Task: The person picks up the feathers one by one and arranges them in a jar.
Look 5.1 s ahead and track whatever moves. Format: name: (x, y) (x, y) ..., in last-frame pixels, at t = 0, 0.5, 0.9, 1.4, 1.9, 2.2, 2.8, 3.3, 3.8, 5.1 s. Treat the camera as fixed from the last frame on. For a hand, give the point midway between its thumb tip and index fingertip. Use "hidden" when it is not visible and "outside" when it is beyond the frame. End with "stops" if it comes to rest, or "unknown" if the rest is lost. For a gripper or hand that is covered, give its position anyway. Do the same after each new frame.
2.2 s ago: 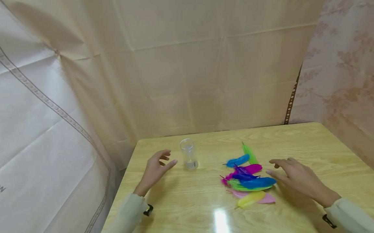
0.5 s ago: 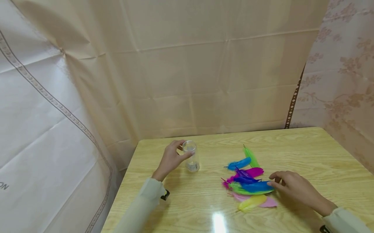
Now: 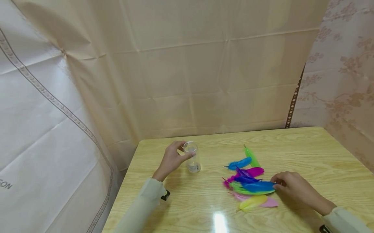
light blue feather: (259, 186) (261, 185) (261, 182) (261, 180) (259, 175) (258, 174) (256, 171) (253, 168) (248, 165) (235, 158)
right hand: (273, 185) (276, 183) (275, 179) (273, 174) (271, 169) (271, 167) (270, 164) (266, 161) (261, 160) (248, 153)

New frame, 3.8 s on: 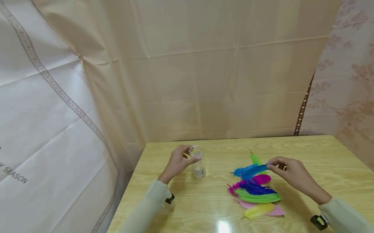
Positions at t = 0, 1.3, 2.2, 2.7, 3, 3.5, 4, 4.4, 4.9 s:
light blue feather: (253, 171) (240, 163) (229, 156) (224, 150) (220, 147) (215, 143) (209, 142) (205, 146) (201, 151)
right hand: (267, 166) (253, 158) (241, 151) (237, 146) (234, 142) (227, 136) (222, 137) (217, 139) (211, 143)

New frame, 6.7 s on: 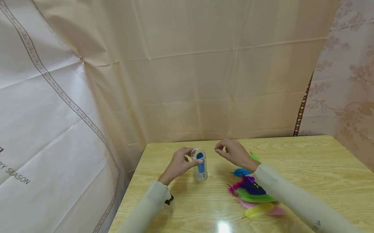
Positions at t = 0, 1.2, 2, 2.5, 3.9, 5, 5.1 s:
light blue feather: (243, 172) (243, 172) (243, 172) (243, 172) (246, 168) (246, 161) (246, 161)
right hand: (216, 151) (244, 156) (253, 161) (253, 165) (256, 167) (256, 157) (256, 157)

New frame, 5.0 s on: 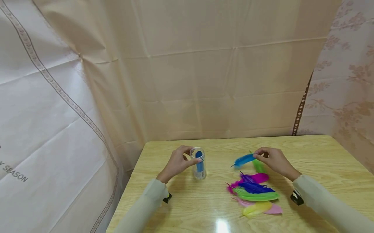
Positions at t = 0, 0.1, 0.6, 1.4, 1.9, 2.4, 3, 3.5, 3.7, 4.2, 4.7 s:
light blue feather: (244, 160) (244, 160) (243, 158) (239, 156) (237, 155) (233, 153) (229, 150) (222, 146) (221, 144) (217, 143) (211, 142)
right hand: (254, 156) (254, 156) (253, 154) (249, 152) (246, 150) (243, 148) (239, 144) (233, 141) (232, 139) (228, 137) (222, 137)

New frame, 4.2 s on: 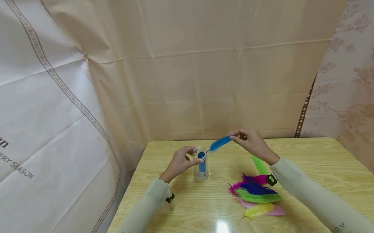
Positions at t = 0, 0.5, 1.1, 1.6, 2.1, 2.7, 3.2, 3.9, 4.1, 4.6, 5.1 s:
light blue feather: (220, 143) (214, 143) (208, 146) (202, 151) (201, 155) (202, 160) (202, 162) stops
right hand: (231, 138) (225, 138) (218, 141) (212, 144) (205, 148) (200, 151) (199, 152) (212, 147) (218, 148) (229, 151) (240, 155)

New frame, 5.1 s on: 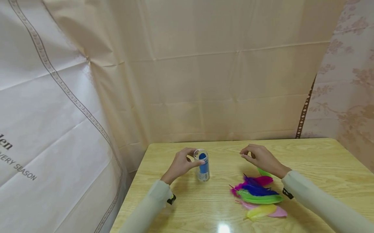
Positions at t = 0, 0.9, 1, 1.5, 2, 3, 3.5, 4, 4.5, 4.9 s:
lime green feather: (263, 172) (263, 172) (263, 172) (263, 172) (269, 166) (263, 165) (264, 164) (263, 160) (262, 155) (260, 155)
right hand: (241, 156) (257, 162) (258, 162) (262, 168) (264, 172) (268, 173) (270, 167) (268, 159) (266, 155) (266, 153)

